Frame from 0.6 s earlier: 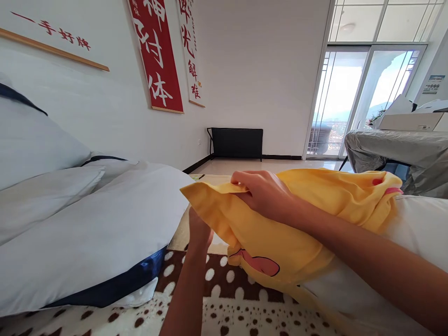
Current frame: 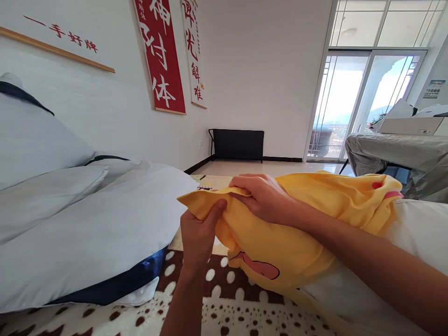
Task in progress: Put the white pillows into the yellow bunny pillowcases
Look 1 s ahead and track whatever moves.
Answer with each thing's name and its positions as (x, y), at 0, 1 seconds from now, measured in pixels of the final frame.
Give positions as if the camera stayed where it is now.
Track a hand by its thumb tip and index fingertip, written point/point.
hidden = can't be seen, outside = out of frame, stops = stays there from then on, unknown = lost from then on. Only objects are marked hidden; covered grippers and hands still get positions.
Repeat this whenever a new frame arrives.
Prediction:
right hand: (233, 194)/(234, 199) (255, 193)/(258, 190)

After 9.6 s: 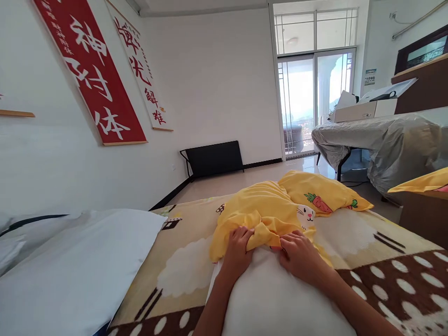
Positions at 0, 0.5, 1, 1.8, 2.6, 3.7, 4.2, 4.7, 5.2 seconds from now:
yellow bunny pillowcase: (262, 215) (264, 225) (258, 226) (257, 241) (261, 263) (263, 249) (267, 253) (266, 252) (261, 243)
left hand: (253, 246)/(260, 235) (254, 266)/(260, 261) (226, 262)/(220, 273) (242, 300)/(246, 307) (203, 242)/(207, 229) (248, 247)/(247, 260) (262, 271)/(255, 255) (228, 252)/(239, 248) (242, 249)/(239, 258)
right hand: (283, 250)/(281, 255) (280, 278)/(264, 275) (307, 241)/(302, 242) (301, 267)/(295, 270) (311, 235)/(302, 242) (291, 236)/(291, 243) (298, 254)/(286, 241) (307, 235)/(293, 231) (288, 244)/(282, 240)

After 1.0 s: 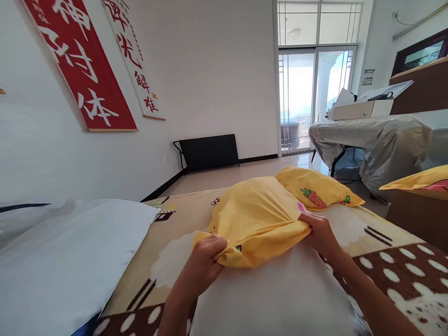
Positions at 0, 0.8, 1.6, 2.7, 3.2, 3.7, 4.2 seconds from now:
yellow bunny pillowcase: (255, 219) (254, 234) (258, 255) (259, 242) (264, 245) (264, 244) (258, 236)
left hand: (222, 255)/(216, 265) (239, 291)/(243, 297) (199, 234)/(203, 222) (244, 240)/(243, 252) (259, 263)/(252, 247) (225, 244)/(237, 241) (239, 242)/(236, 251)
right hand: (303, 234)/(299, 235) (297, 259)/(291, 262) (309, 229)/(298, 235) (287, 230)/(287, 236) (295, 247)/(283, 234) (304, 229)/(291, 225) (285, 237)/(278, 233)

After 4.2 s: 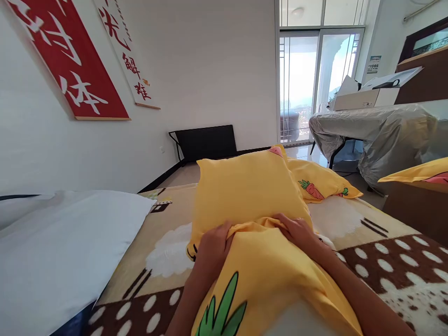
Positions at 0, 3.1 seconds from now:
yellow bunny pillowcase: (253, 229) (252, 218)
left hand: (233, 235)/(230, 244) (164, 208)/(167, 214)
right hand: (281, 229)/(274, 226) (327, 191)/(319, 192)

